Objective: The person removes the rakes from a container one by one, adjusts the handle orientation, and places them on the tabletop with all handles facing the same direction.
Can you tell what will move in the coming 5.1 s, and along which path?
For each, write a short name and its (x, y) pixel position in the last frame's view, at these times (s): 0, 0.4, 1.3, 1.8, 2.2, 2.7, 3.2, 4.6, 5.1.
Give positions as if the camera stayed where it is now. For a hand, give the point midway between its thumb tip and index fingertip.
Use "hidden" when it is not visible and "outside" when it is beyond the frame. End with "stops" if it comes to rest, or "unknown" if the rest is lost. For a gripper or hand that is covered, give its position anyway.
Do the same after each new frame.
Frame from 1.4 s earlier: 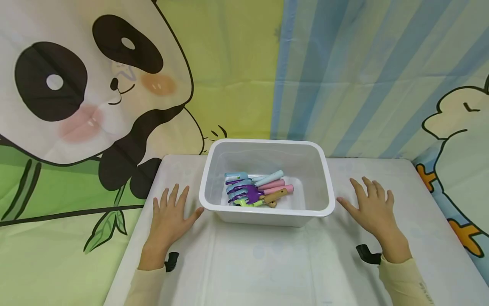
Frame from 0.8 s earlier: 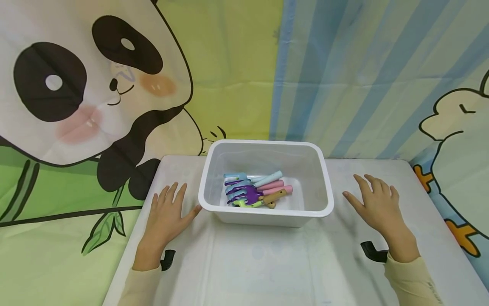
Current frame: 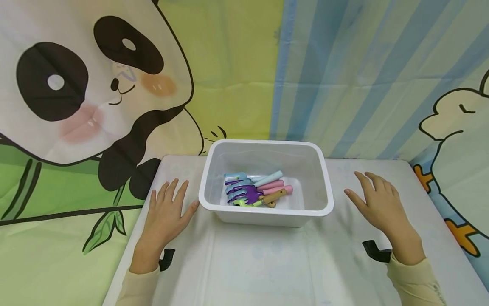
left hand: (188, 194) (188, 192) (198, 186) (207, 183) (216, 182) (225, 183) (232, 185) (236, 188) (236, 188)
right hand: (352, 183) (352, 182) (345, 174) (343, 167) (333, 162) (314, 154) (291, 149) (255, 171) (259, 178)

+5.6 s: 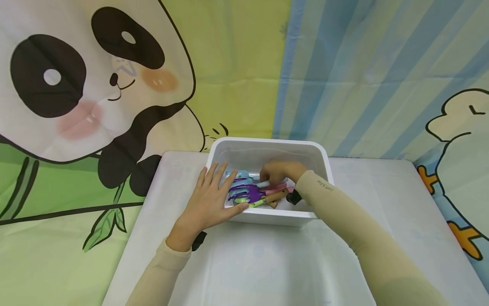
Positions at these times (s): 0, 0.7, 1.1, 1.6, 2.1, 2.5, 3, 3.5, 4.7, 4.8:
light blue hand rake: (258, 183) (259, 178) (264, 176) (272, 175) (279, 174) (282, 174) (297, 166) (320, 162) (353, 163) (353, 163)
right hand: (264, 184) (266, 178) (272, 178) (280, 178) (284, 178) (289, 179) (303, 172) (326, 169) (356, 172) (356, 173)

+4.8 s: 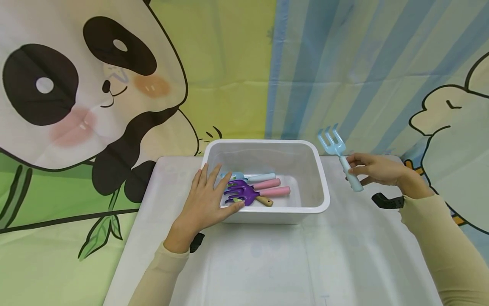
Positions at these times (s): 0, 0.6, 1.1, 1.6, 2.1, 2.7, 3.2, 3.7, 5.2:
light blue hand rake: (342, 159) (340, 173) (336, 179) (335, 179) (334, 179) (336, 181) (333, 186) stops
right hand: (345, 168) (340, 180) (337, 184) (334, 186) (334, 188) (336, 187) (338, 182) (339, 174) (317, 144)

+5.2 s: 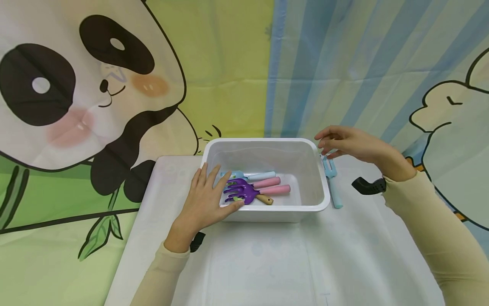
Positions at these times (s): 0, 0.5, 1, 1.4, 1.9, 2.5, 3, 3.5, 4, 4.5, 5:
right hand: (317, 142) (284, 144) (264, 152) (258, 159) (257, 167) (262, 179) (264, 186) (264, 191) (266, 194) (268, 191) (266, 186)

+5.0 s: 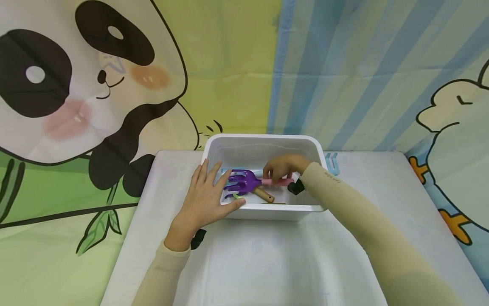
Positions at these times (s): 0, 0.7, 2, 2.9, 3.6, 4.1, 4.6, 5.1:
purple hand rake with pink handle: (261, 182) (263, 178) (283, 166) (320, 158) (349, 161) (365, 167) (370, 174) (367, 182)
left hand: (233, 187) (233, 187) (233, 186) (217, 192) unknown
right hand: (268, 184) (270, 182) (289, 172) (327, 166) (356, 171) (369, 175) (374, 181) (369, 188)

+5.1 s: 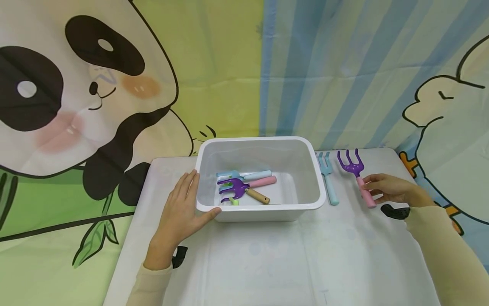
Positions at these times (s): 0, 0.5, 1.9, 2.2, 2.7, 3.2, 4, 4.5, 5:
purple hand rake with pink handle: (358, 178) (353, 178) (349, 178) stops
right hand: (361, 185) (355, 184) (354, 183) (355, 181) (352, 173) (342, 156) (298, 146) (267, 154) (250, 165)

